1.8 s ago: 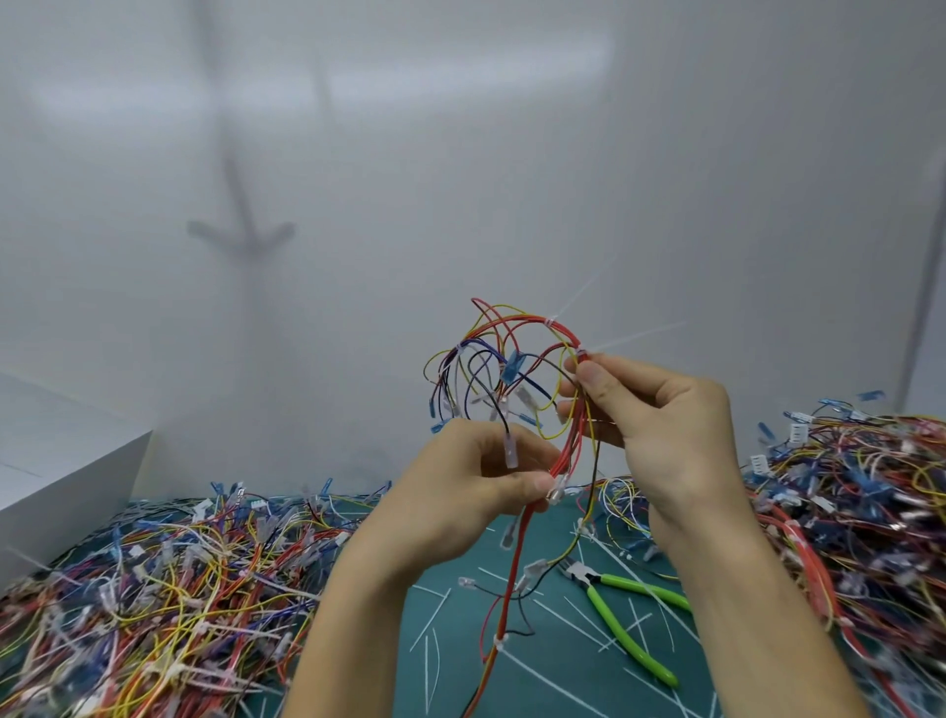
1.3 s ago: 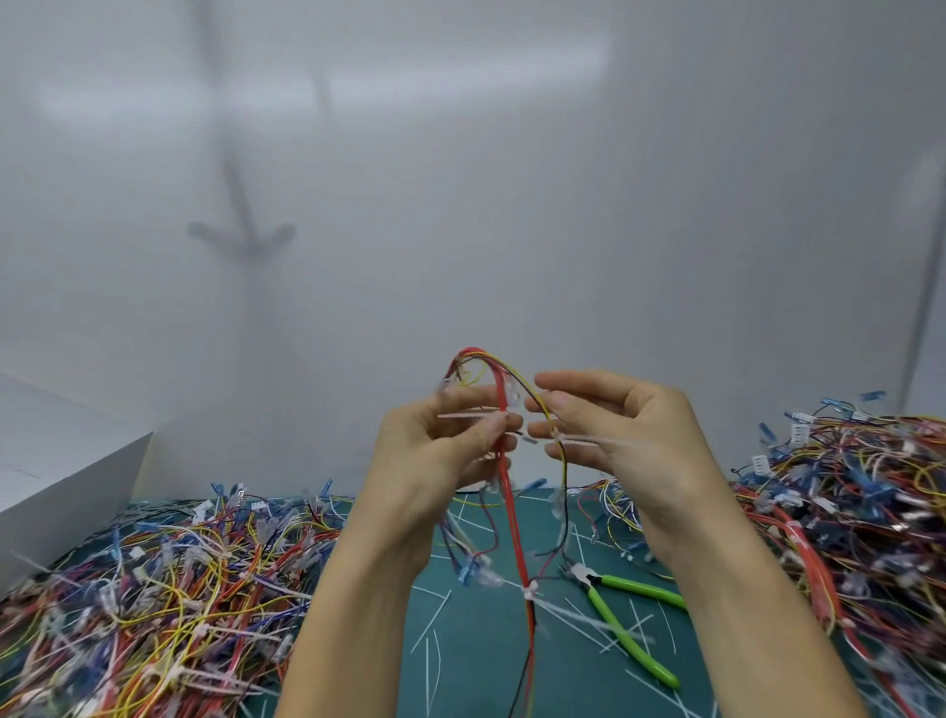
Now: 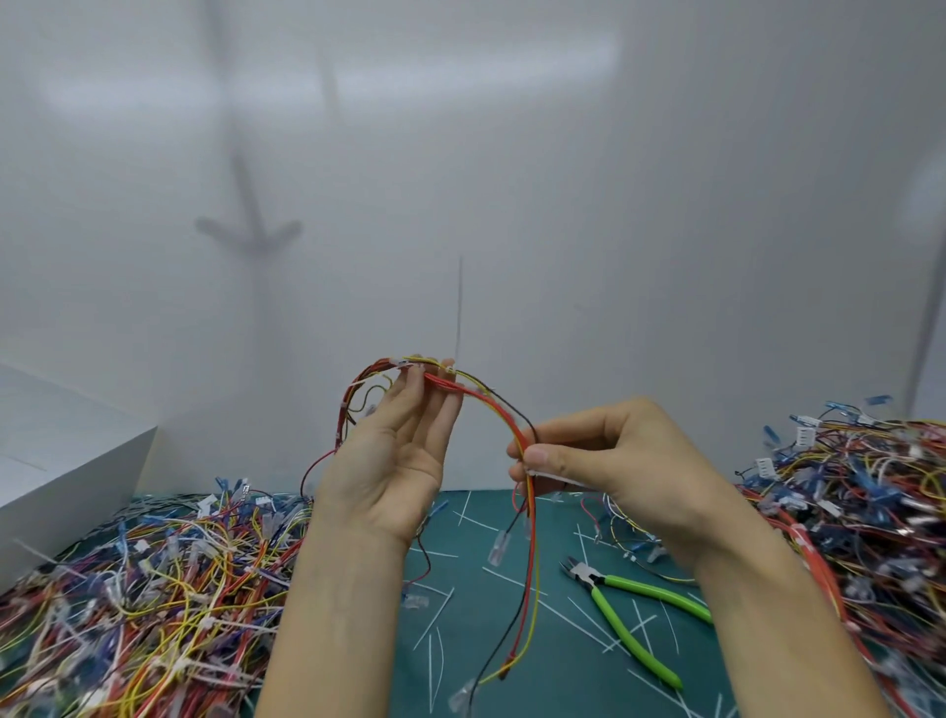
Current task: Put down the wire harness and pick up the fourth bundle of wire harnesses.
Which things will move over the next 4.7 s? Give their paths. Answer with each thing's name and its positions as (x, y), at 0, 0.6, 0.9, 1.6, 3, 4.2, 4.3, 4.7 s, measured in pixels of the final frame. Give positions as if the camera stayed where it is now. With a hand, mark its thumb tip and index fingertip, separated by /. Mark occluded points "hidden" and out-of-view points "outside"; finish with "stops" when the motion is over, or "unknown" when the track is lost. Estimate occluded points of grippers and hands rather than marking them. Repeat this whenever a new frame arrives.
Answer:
multicolored wire harness: (488, 400) (495, 441) (498, 420) (592, 438) (540, 452) (579, 462) (581, 459) (589, 459)
left hand: (428, 371)/(434, 360) (464, 390)/(486, 364) (512, 444)/(556, 408) (467, 469)/(508, 465) (510, 388)/(516, 341) (489, 440)/(498, 439) (489, 441)/(491, 453) (535, 510)/(547, 549)
right hand: (526, 460)/(512, 450) (536, 517)/(520, 503) (595, 428)/(563, 425) (572, 382)/(550, 379) (523, 389)/(511, 388) (597, 363)/(588, 361) (604, 360)/(593, 358) (625, 361)/(608, 358)

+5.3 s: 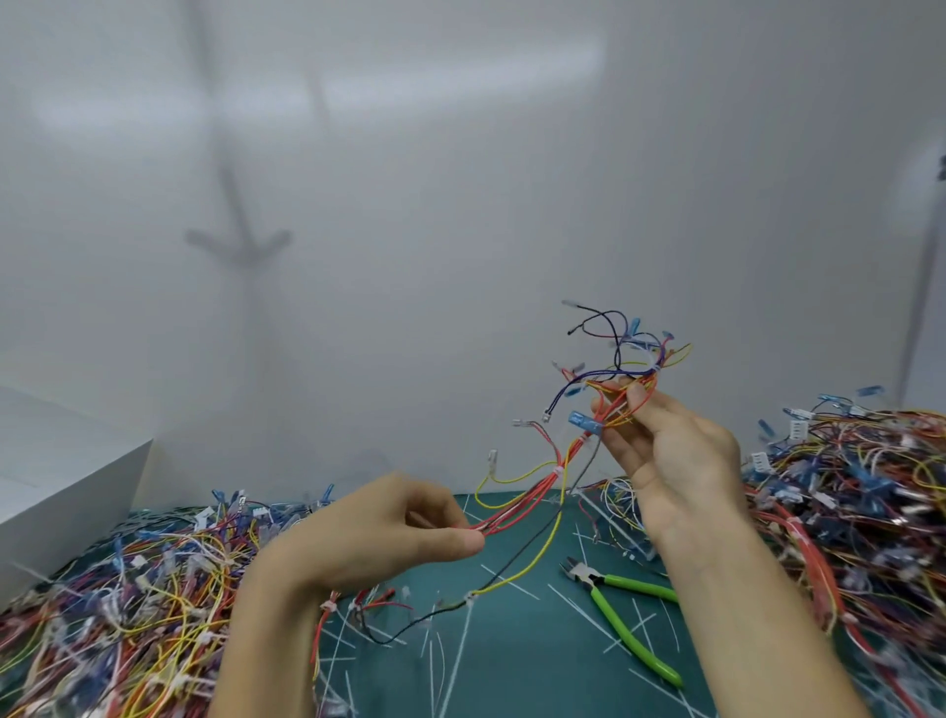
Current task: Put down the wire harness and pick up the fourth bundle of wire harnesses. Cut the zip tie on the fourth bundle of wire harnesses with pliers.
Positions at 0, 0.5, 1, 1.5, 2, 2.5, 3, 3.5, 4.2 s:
multicolored wire harness: (569, 452) (561, 438) (531, 403) (544, 415) (580, 444) (523, 470) (497, 476) (490, 491) (489, 513)
left hand: (490, 536)/(468, 553) (403, 438)/(421, 450) (380, 382)/(400, 373) (396, 413)/(398, 397) (425, 475)/(454, 465) (443, 375)/(477, 364) (472, 393)/(484, 369) (471, 394)/(476, 383) (454, 401)/(472, 401)
right hand: (624, 385)/(616, 386) (634, 387)/(628, 383) (601, 390)/(597, 386) (615, 381)/(603, 373) (629, 352)/(612, 346) (518, 390)/(493, 389) (484, 415)/(456, 408) (497, 433)/(482, 434) (604, 609)/(610, 563)

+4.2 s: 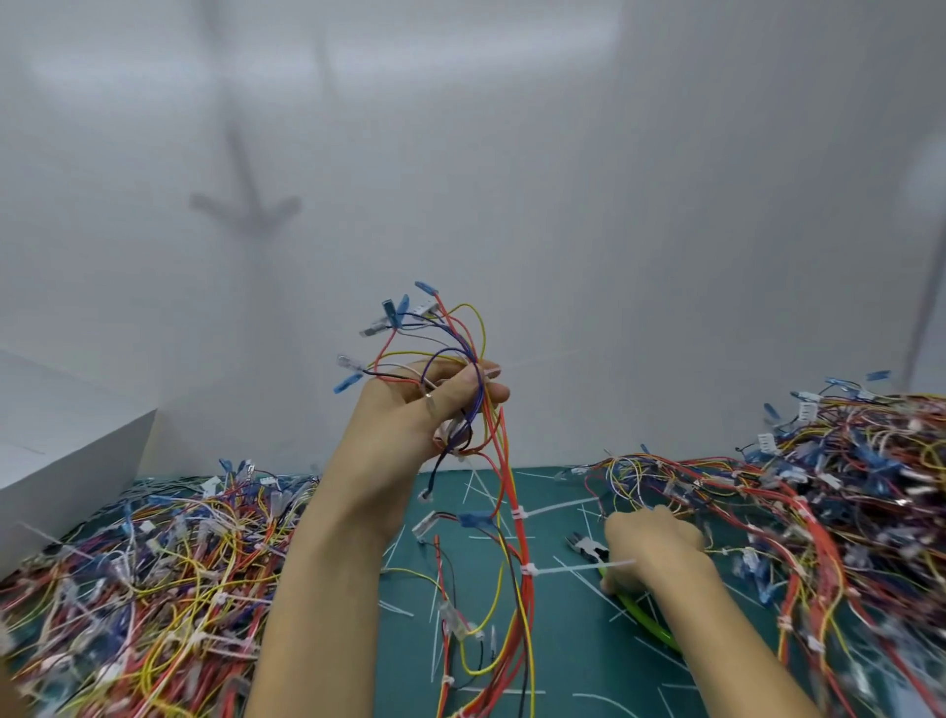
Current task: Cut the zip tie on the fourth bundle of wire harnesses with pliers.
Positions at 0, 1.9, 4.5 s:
multicolored wire harness: (507, 481) (506, 462) (510, 467)
green-handled cutting pliers: (624, 585) (524, 400) (544, 425)
left hand: (474, 369)/(492, 371) (451, 351)/(461, 344) (469, 338)/(454, 332)
right hand: (609, 580)/(616, 538) (513, 392)/(517, 433) (520, 378)/(527, 446)

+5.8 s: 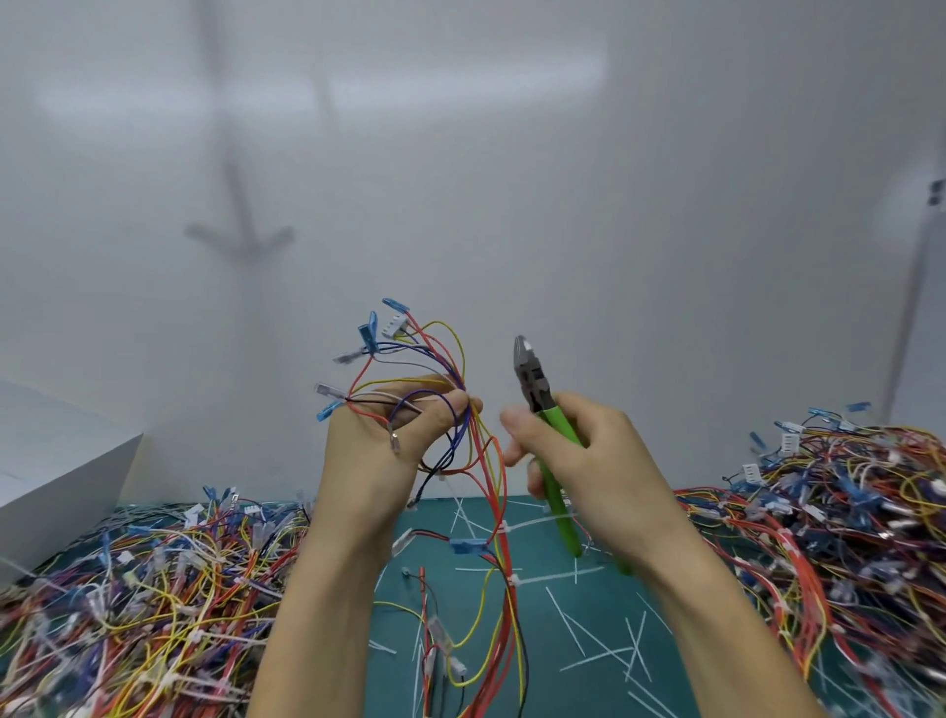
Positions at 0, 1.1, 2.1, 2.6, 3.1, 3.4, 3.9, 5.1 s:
multicolored wire harness: (494, 503) (546, 482) (521, 506) (536, 515) (550, 523) (551, 527) (547, 527) (538, 525)
green-handled cutting pliers: (559, 434) (611, 419) (552, 466) (555, 473) (562, 476) (568, 474) (564, 474) (557, 475)
left hand: (455, 414)/(466, 397) (477, 393)/(508, 411) (463, 415)/(464, 431) (482, 413)/(483, 429) (511, 422)/(512, 436) (514, 425)/(517, 435) (506, 424)/(508, 436) (493, 419)/(495, 434)
right hand: (501, 408)/(513, 442) (554, 401)/(568, 401) (500, 456)/(534, 476) (501, 462)/(547, 490) (516, 460)/(539, 493) (517, 459)/(560, 500) (513, 461)/(546, 489) (513, 463)/(560, 504)

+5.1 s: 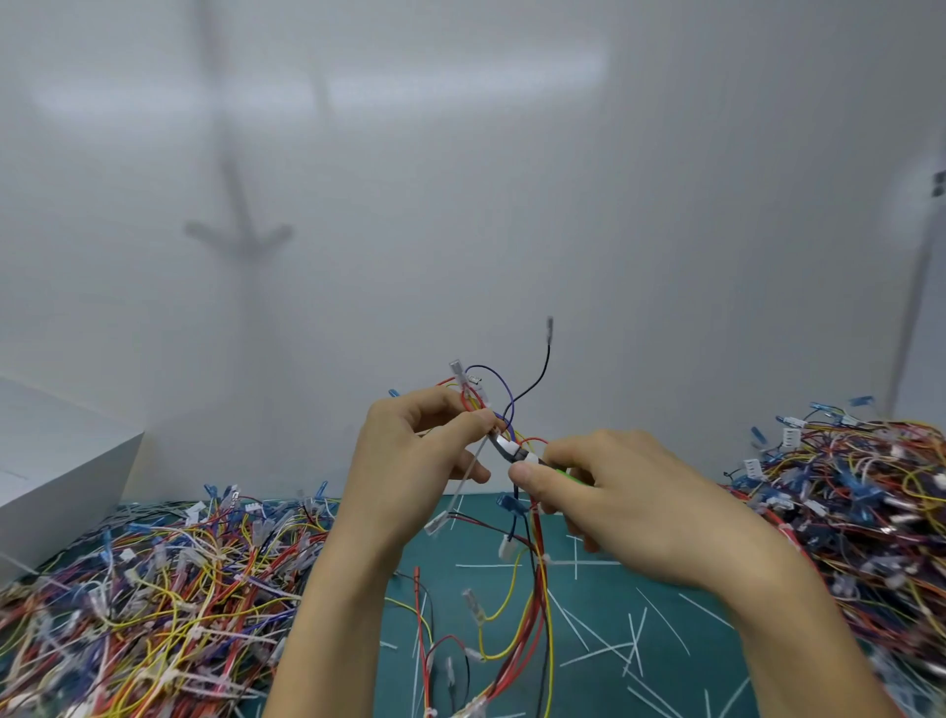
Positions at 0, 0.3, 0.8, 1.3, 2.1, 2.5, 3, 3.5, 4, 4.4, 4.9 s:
multicolored wire harness: (535, 521) (534, 525) (534, 527) (529, 532) (515, 531) (497, 507) (500, 438) (526, 427) (501, 456) (474, 436) (482, 436)
green-handled cutting pliers: (554, 471) (554, 472) (553, 470) (548, 475) (526, 481) (556, 463) (559, 440) (585, 400) (553, 410) (558, 412) (542, 430)
left hand: (489, 415)/(492, 430) (486, 415)/(490, 434) (487, 416)/(492, 434) (485, 422)/(490, 439) (474, 422)/(479, 434) (439, 407)/(448, 419) (394, 370)/(415, 363) (490, 375)/(513, 436) (477, 381)/(495, 405) (471, 388)/(463, 373) (487, 388)/(482, 373)
right hand: (509, 459)/(557, 500) (508, 460)/(556, 500) (505, 461)/(556, 495) (500, 463)/(542, 496) (472, 467)/(524, 501) (495, 465)/(560, 475) (485, 456)/(521, 454) (511, 397)/(549, 407) (481, 412)/(514, 410) (523, 375)/(527, 430) (504, 404)/(527, 464)

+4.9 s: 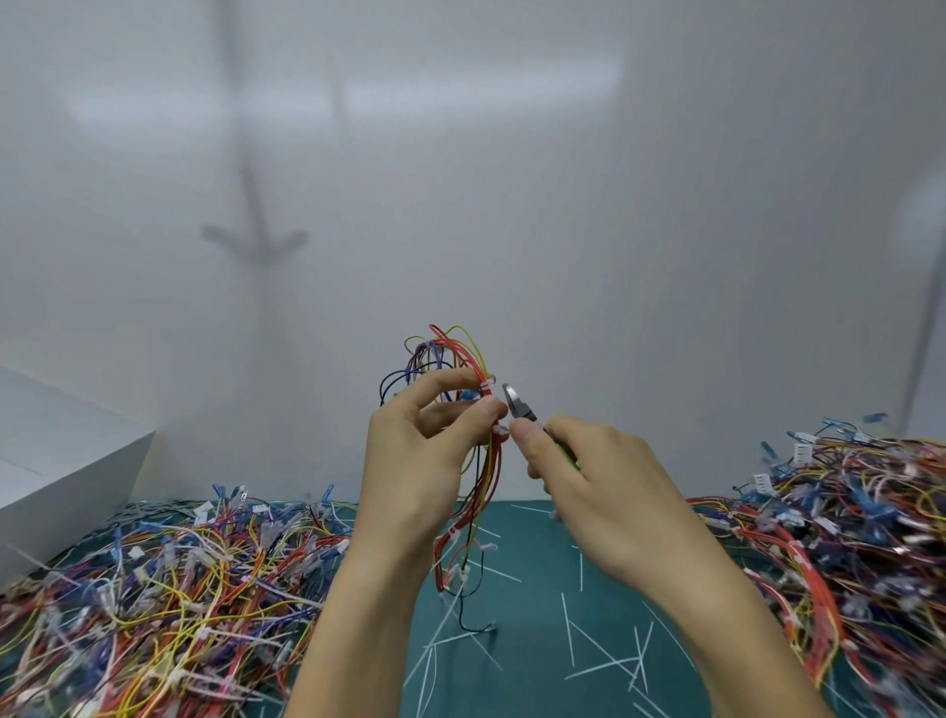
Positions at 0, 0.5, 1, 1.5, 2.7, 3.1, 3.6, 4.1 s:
left hand: (499, 396)/(494, 381) (506, 401)/(503, 388) (495, 394)/(507, 400) (489, 396)/(500, 407) (491, 406)/(502, 416) (492, 401)/(504, 410) stops
right hand: (516, 413)/(537, 474) (515, 412)/(545, 471) (510, 418)/(548, 477) (511, 426)/(560, 470) (505, 416)/(539, 490) (510, 415)/(543, 486) stops

